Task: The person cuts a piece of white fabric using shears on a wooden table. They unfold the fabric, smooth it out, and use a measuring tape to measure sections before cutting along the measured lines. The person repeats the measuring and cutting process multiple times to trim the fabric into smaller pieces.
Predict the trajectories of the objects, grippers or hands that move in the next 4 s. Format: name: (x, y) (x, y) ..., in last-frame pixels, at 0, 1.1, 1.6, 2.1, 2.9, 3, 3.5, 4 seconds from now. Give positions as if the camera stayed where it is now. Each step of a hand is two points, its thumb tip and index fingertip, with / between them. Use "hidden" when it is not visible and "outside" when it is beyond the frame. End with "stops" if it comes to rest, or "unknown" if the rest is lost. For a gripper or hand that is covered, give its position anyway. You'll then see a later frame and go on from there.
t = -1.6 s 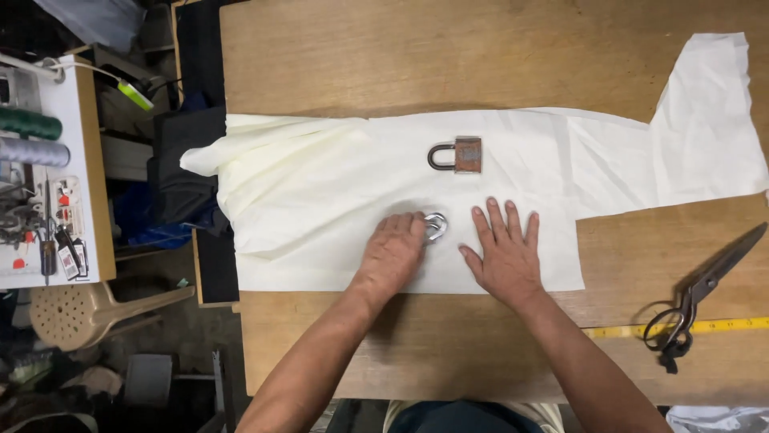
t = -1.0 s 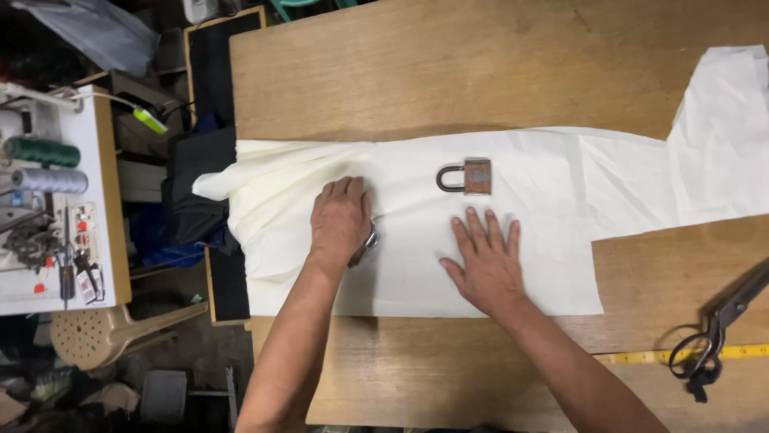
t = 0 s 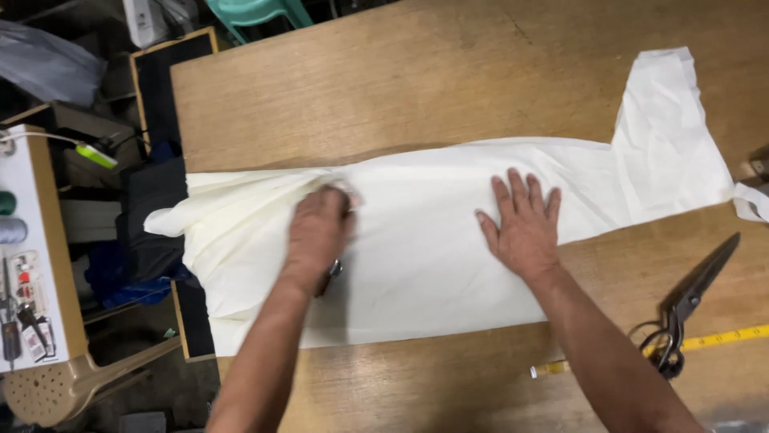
rusty padlock with dark shackle: (336, 198) (301, 209) stops
large tailor's shears: (682, 307) (682, 307) (682, 307) (682, 307) (705, 301) (712, 296) (743, 305) (743, 305)
yellow measuring tape: (709, 340) (709, 340) outside outside outside outside outside (676, 351)
left hand: (350, 216)/(340, 205) (460, 392)/(457, 381) (550, 397)/(542, 370) (545, 399)/(545, 390) (544, 401)/(545, 390) (544, 411)/(546, 398) (605, 425)/(587, 420) (415, 326)/(412, 321)
right hand: (479, 216)/(495, 179) (707, 369)/(724, 352) outside outside (686, 316)/(720, 299) (696, 307)/(736, 281) (679, 432)/outside (630, 303)/(629, 307)

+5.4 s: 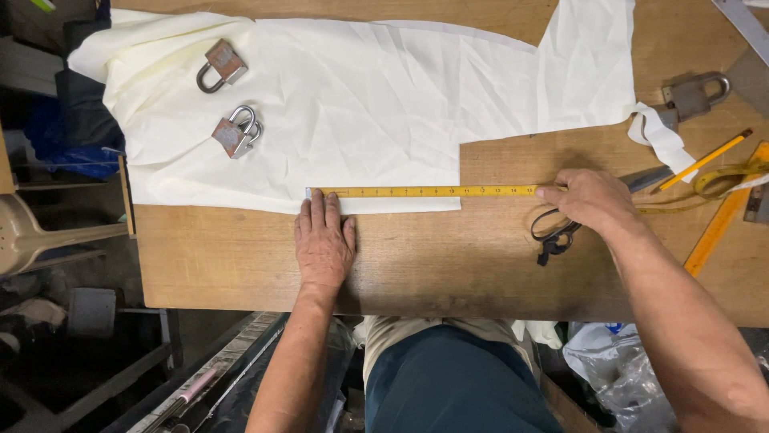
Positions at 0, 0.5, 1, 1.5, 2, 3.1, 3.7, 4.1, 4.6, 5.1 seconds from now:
large tailor's shears: (589, 207) (589, 207) (589, 207) (599, 197) (479, 274) (279, 272) (307, 259) stops
yellow measuring tape: (481, 191) (474, 190) (470, 193) (458, 190) (446, 189) (471, 192) (441, 190) (439, 189) (436, 190) (432, 194)
left hand: (353, 219)/(331, 193) (342, 217)/(319, 195) (420, 236)/(415, 238) (555, 236)/(558, 239) (458, 318)/(446, 306) (269, 327)/(258, 327) (264, 240)/(259, 220) (275, 228)/(271, 203) (248, 206)/(272, 209) (277, 203)/(285, 212)
right hand: (537, 189)/(553, 198) (529, 190)/(538, 198) (519, 189)/(528, 190) (519, 188)/(532, 199) (519, 191)/(539, 201) (528, 182)/(541, 174) (297, 222)/(295, 193) (297, 223)/(290, 193) (293, 205)/(289, 192) (286, 206)/(281, 185)

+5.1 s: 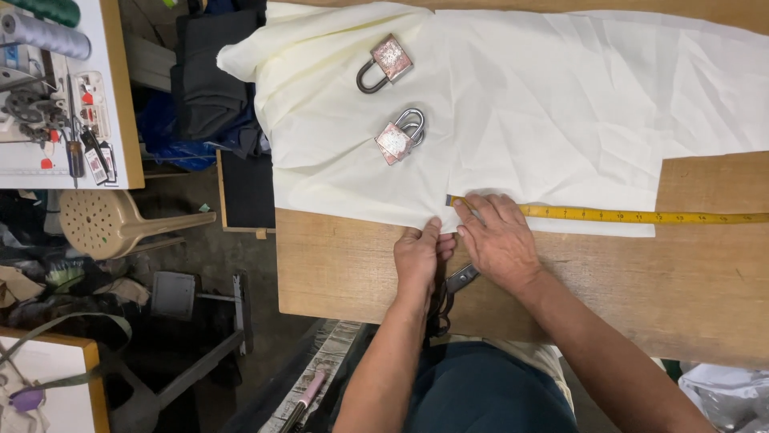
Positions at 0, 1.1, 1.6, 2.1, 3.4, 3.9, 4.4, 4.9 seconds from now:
white fabric piece: (517, 114) (518, 116) (496, 120) (489, 115) (513, 108) stops
large tailor's shears: (457, 281) (457, 281) (457, 281) (457, 281) (444, 277) (445, 244) (446, 203) (448, 162)
yellow measuring tape: (613, 215) (620, 211) (620, 211) (609, 208) (654, 184) (663, 188) (667, 193) (674, 195)
left hand: (437, 219)/(440, 229) (442, 216)/(446, 224) (441, 219)/(445, 234) (441, 218)/(449, 231) (451, 328)/(456, 320) (445, 298)/(456, 295) (443, 249)/(455, 248) (455, 199)/(459, 204)
right hand: (458, 226)/(453, 202) (454, 189)/(454, 166) (426, 105)/(443, 55) (451, 205)/(448, 193) (526, 194)/(529, 174) (514, 204)/(533, 171) stops

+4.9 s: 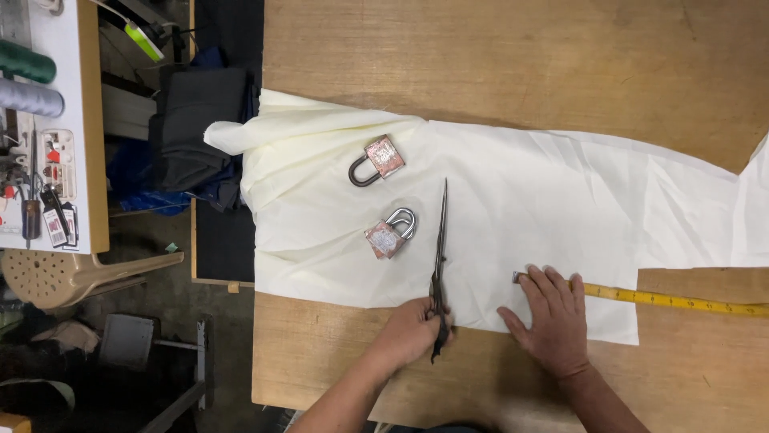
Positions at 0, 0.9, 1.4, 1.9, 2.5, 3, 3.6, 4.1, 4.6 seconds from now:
white fabric piece: (505, 216) (505, 216) (609, 223) (735, 253) stops
bunched white fabric remnant: hidden hidden (341, 196) (341, 196) (341, 196) (341, 196) (341, 196) (313, 197) outside
rusty padlock with dark shackle: (379, 160) (379, 160) (379, 160) (379, 160) (379, 160) (379, 160) (442, 200) (528, 271) (532, 272)
pair of padlocks with shiny shackles: (389, 233) (389, 233) (389, 233) (389, 233) (391, 218) (525, 181) (545, 171) stops
large tailor's shears: (440, 265) (448, 195) (474, 210) (641, 316) (629, 308) stops
yellow measuring tape: (649, 298) (665, 299) (691, 300) hidden hidden hidden hidden hidden hidden
left hand: (449, 317)/(453, 320) (453, 250)/(461, 251) (477, 273)/(467, 278) (668, 410)/(637, 391) (362, 303)/(350, 271) (356, 294)/(345, 263) (364, 316)/(340, 272) (327, 247)/(327, 234) outside
right hand: (502, 308)/(523, 279) (504, 310)/(525, 280) (550, 311)/(570, 279) (725, 348)/(752, 323) (375, 255)/(380, 210) (498, 208)/(522, 178) (431, 199)/(437, 182) (470, 294)/(487, 268) (408, 303)/(420, 275)

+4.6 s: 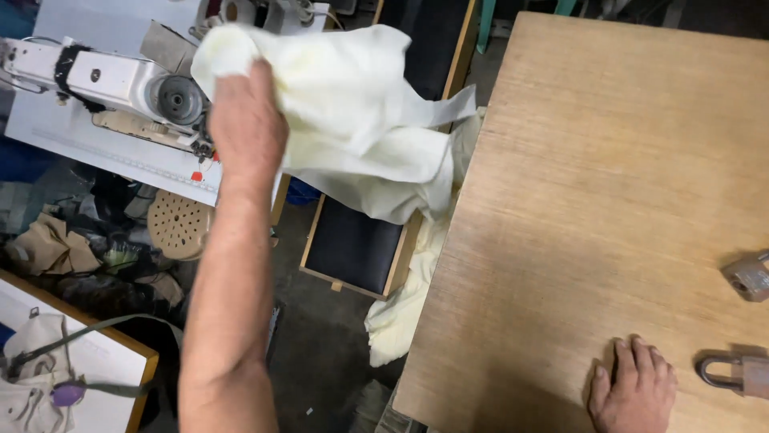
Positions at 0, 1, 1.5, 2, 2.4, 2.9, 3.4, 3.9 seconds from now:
bunched white fabric remnant: (342, 120) (387, 143) (444, 186) stops
rusty padlock with dark shackle: (743, 374) (743, 374) (743, 374) (743, 374) (743, 374) (743, 374) (743, 374) (730, 365)
left hand: (249, 103)/(257, 69) (314, 204)/(306, 204) unknown
right hand: (599, 366)/(621, 341) (599, 375)/(619, 355) (604, 369)/(626, 346) outside outside outside outside outside

